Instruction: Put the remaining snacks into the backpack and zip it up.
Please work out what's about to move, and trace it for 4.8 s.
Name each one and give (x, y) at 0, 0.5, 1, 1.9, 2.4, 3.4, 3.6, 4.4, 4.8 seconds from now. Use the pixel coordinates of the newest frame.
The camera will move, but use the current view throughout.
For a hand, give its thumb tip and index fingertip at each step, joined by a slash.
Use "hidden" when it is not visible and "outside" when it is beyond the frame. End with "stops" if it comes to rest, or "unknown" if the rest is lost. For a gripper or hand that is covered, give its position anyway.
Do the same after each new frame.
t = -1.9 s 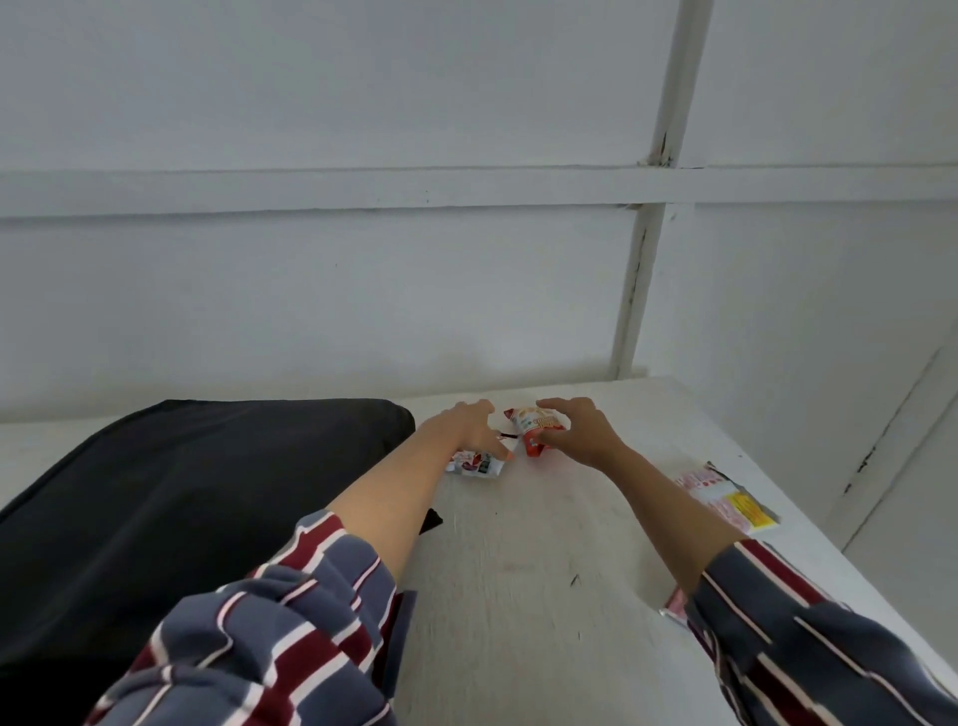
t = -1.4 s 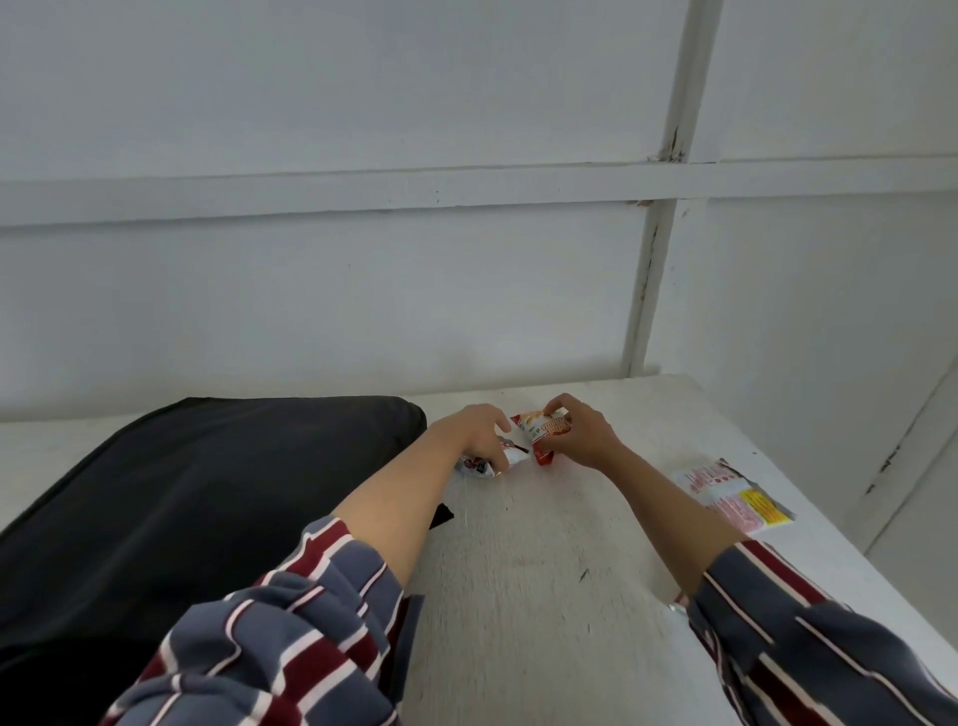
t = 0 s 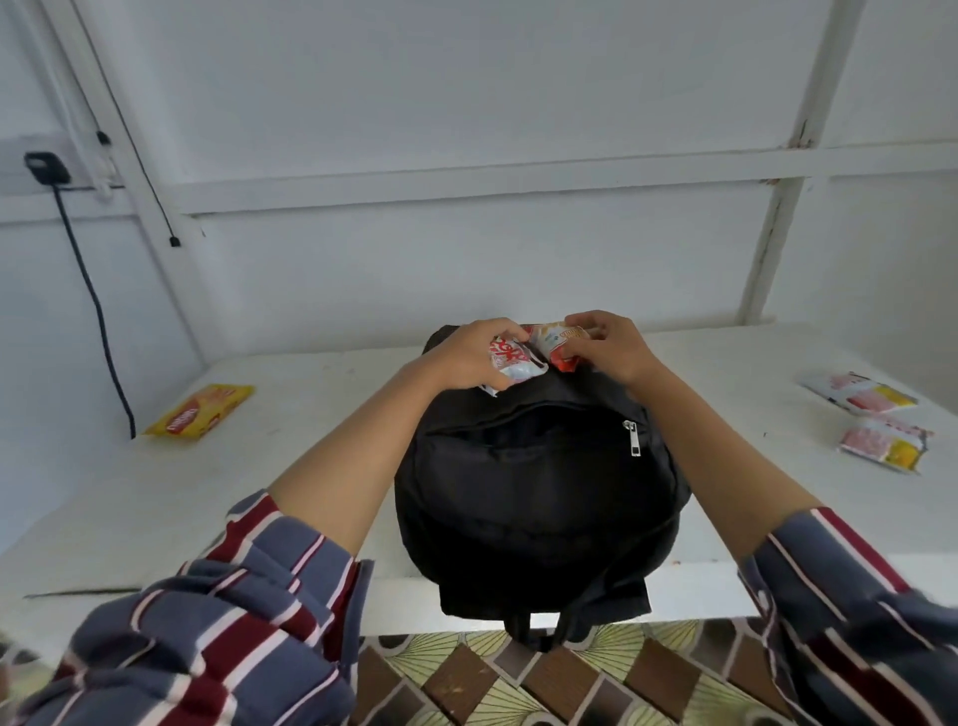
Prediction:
orange and white snack packet: (558, 344) (560, 350) (569, 353) (538, 419) (546, 402) (551, 388) stops
white snack packet with red lettering: (513, 361) (517, 373) (513, 364) (512, 351) (512, 351) (512, 351) (512, 351) (492, 366) (537, 337)
left hand: (506, 384)/(526, 343) (530, 408)/(525, 360) (505, 377)/(513, 372) (525, 378)/(530, 352) (528, 410)/(532, 353) (504, 376)/(528, 361) (498, 384)/(526, 370) (488, 411)/(507, 406) (487, 414)/(505, 396)
right hand: (558, 350)/(561, 323) (572, 362)/(574, 332) (587, 369)/(601, 344) (569, 414)/(570, 399) (540, 414)/(566, 309) (550, 335)/(545, 292) (519, 358)/(502, 340) (527, 375)/(506, 352) (573, 342)/(557, 317)

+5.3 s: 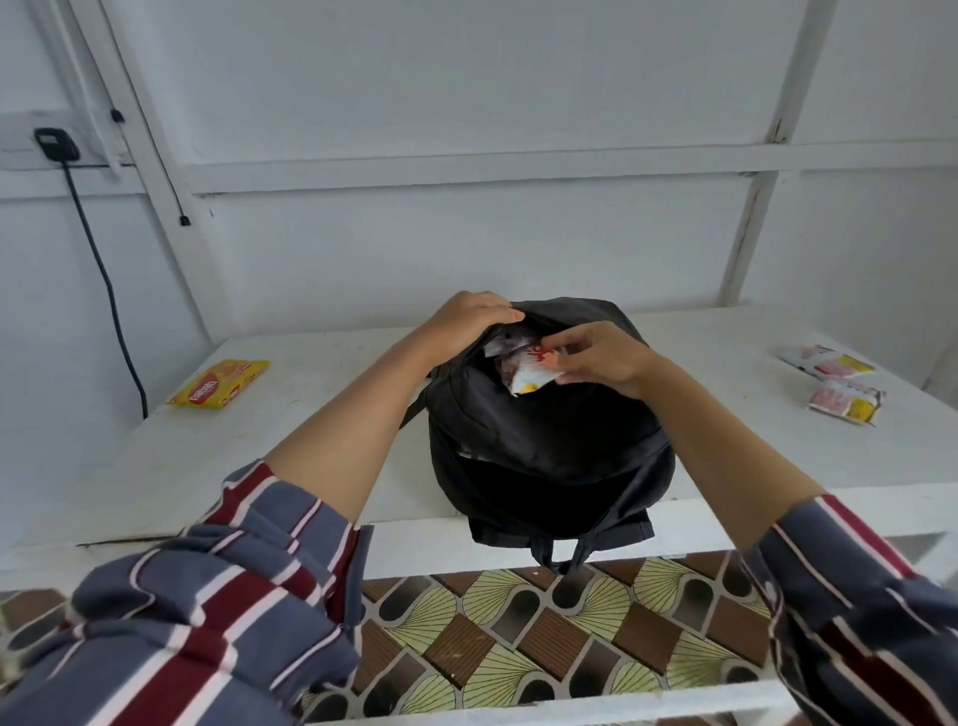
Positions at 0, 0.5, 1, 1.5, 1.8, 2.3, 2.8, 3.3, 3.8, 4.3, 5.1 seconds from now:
white snack packet with red lettering: (527, 367) (521, 366) (501, 355) (490, 353) (493, 365) stops
pink, white and yellow snack packet: (826, 362) (826, 362) (826, 362) (826, 362) (826, 362) (826, 362) (826, 362) (826, 362) (834, 353) (807, 354) (690, 294)
pink, white and yellow snack packet: (846, 401) (846, 401) (846, 401) (846, 401) (846, 401) (846, 401) (846, 401) (846, 401) (857, 395) (820, 385) (663, 305)
black backpack: (549, 427) (551, 430) (552, 429) (555, 430) (551, 429) (527, 403) stops
left hand: (519, 315)/(520, 320) (518, 319)/(523, 327) (515, 323)/(522, 327) (514, 327)/(523, 333) (512, 343)/(531, 334) (561, 345)/(534, 369) (767, 356)/(761, 357) (885, 403)/(863, 378) (855, 416)/(851, 380) (802, 397)/(818, 373) (654, 324)/(663, 276)
right hand: (546, 366)/(539, 349) (550, 386)/(542, 307) (511, 374)/(540, 308) (498, 374)/(530, 315) (506, 390)/(516, 323) (569, 360)/(557, 339) (786, 357)/(777, 341) (910, 387)/(898, 364) (846, 361)/(840, 344) (818, 363)/(813, 353) (695, 302)/(695, 294)

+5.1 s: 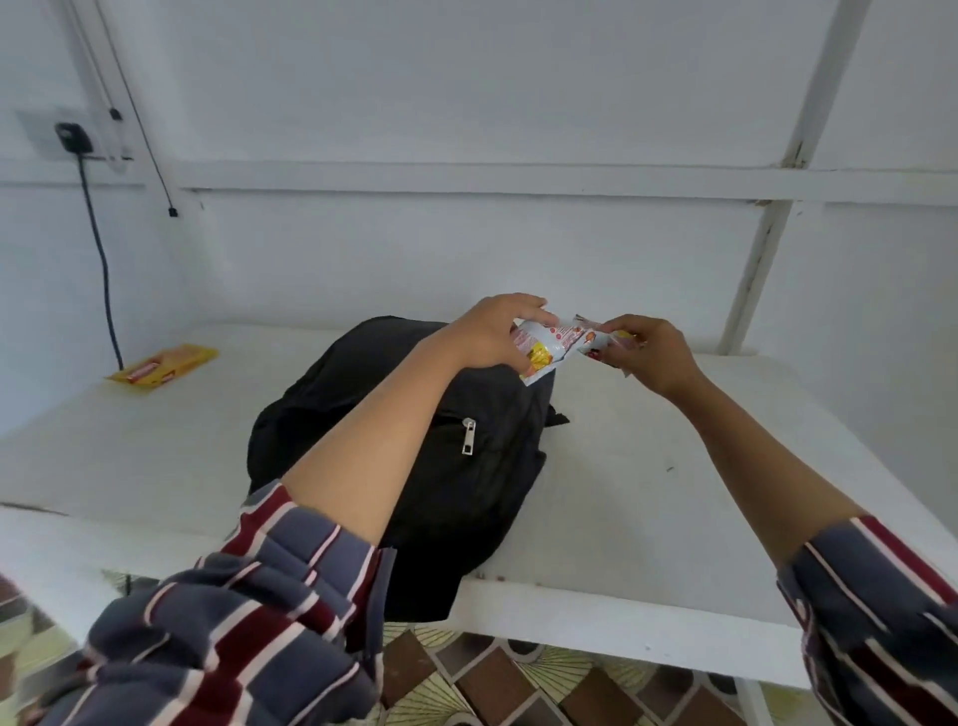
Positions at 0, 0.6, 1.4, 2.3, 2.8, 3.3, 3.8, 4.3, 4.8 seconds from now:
pink, white and yellow snack packet: (594, 338) (443, 336) (410, 354) (364, 405) (338, 397) (367, 382) (318, 382) (331, 380) (337, 371)
pink, white and yellow snack packet: (540, 349) (372, 355) (360, 349) (331, 329) stops
black backpack: (404, 457) (404, 457) (404, 457) (428, 469) stops
left hand: (527, 369)/(554, 315) (361, 374)/(400, 333) (362, 414)/(379, 389) (368, 379)/(387, 353) (362, 403)/(390, 352) (361, 400)/(387, 352) (361, 398)/(387, 350) (355, 405)/(385, 353) (359, 388)/(385, 352)
right hand: (589, 349)/(597, 339) (451, 342)/(459, 335) (433, 369)/(438, 347) (398, 408)/(409, 396) (394, 403)/(394, 364) (394, 380)/(430, 316) (360, 391)/(387, 342) (356, 430)/(360, 404) (356, 417)/(368, 391)

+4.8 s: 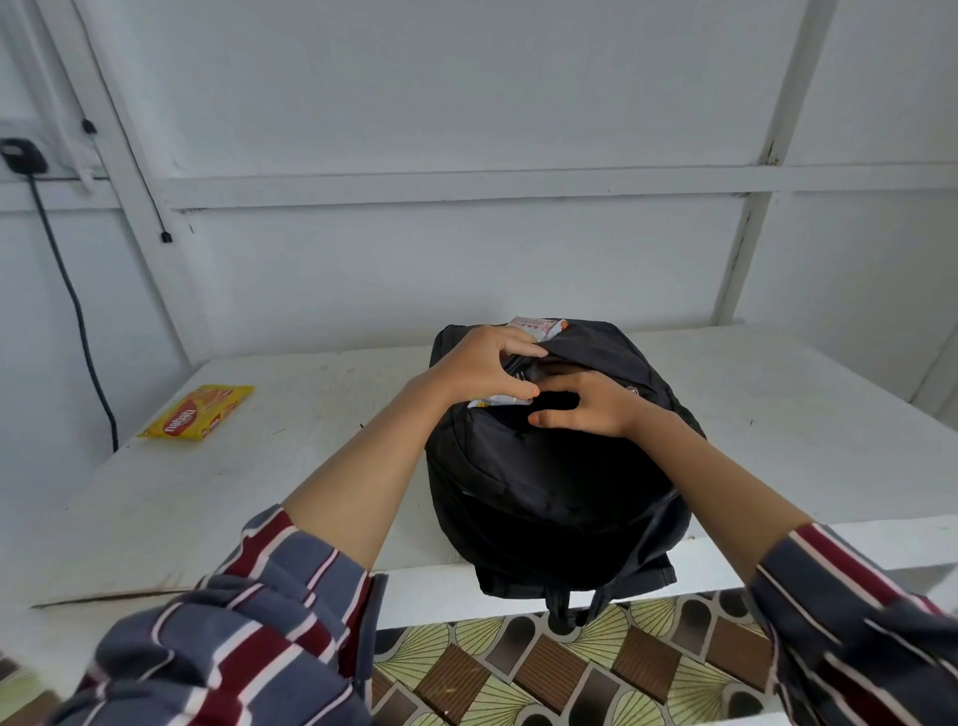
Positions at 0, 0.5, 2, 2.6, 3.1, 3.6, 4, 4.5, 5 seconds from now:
pink, white and yellow snack packet: (537, 328) (537, 328) (519, 343) (589, 324) (525, 376) (526, 380) (522, 366) (528, 354) (527, 360)
left hand: (532, 389)/(542, 353) (511, 383)/(539, 351) (503, 385)/(519, 373) (502, 358)/(522, 344) (503, 352)/(523, 335) stops
right hand: (529, 419)/(520, 393) (541, 420)/(525, 380) (513, 363)/(512, 334) (605, 338)/(590, 309) (534, 379)/(550, 360) (561, 412)/(549, 380) (542, 372)/(546, 360) (528, 358)/(553, 283) (534, 368)/(539, 304)

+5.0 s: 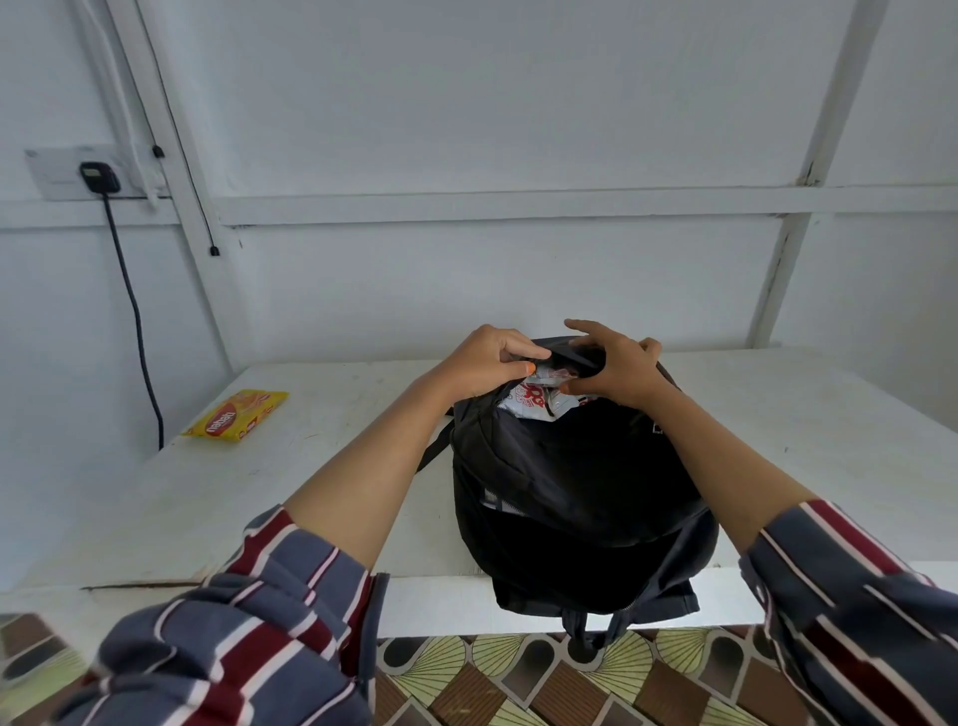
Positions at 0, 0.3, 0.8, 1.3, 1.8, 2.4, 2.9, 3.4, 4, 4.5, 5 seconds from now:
yellow Nabati wafer packet: (237, 415) (237, 415) (237, 415) (237, 415) (237, 415) (234, 409) (245, 404) (261, 374) (372, 340) (552, 397) (616, 479)
left hand: (528, 366)/(546, 352) (528, 368)/(546, 354) (536, 402)/(553, 389) (449, 379)/(453, 356) (240, 417)/(239, 393) (221, 433)/(204, 409) (214, 427)/(217, 407) (236, 385)/(244, 366) (348, 338)/(353, 317) (491, 378)/(489, 352) (541, 457)/(528, 439)
right hand: (558, 385)/(565, 321) (552, 374)/(564, 329) (572, 398)/(561, 361) (484, 365)/(472, 331) (277, 408)/(282, 380) (257, 406)/(260, 385) (273, 410)/(265, 389) (298, 386)/(289, 357) (426, 344)/(421, 319) (587, 388)/(576, 353) (636, 458)/(611, 426)

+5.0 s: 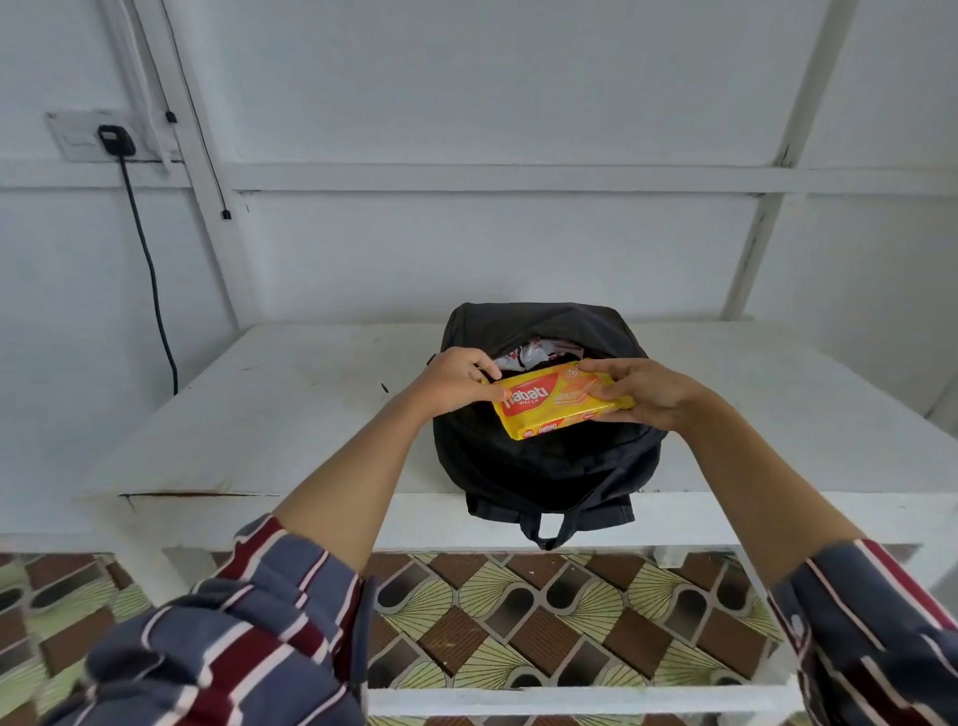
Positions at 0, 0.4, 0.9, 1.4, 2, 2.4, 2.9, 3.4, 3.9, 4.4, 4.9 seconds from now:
yellow Nabati wafer packet: (560, 398) (552, 383) (552, 373) (553, 357) (550, 350) (550, 342) (547, 346) (577, 355) stops
left hand: (509, 393)/(500, 379) (532, 411)/(525, 381) (526, 393)/(526, 364) (525, 377)/(526, 358) (523, 363)/(515, 338) (529, 355)/(514, 349) (527, 371)/(552, 310) (542, 376)/(542, 349) (636, 377)/(614, 359) (612, 361)/(603, 367) (544, 346)/(545, 363)
right hand: (589, 394)/(571, 370) (582, 382)/(580, 369) (575, 398)/(569, 371) (574, 374)/(569, 356) (567, 359)/(569, 339) (570, 354)/(571, 340) (602, 350)/(585, 322) (614, 363)/(601, 330) (631, 385)/(620, 364) (625, 381)/(615, 355) (623, 365)/(620, 354)

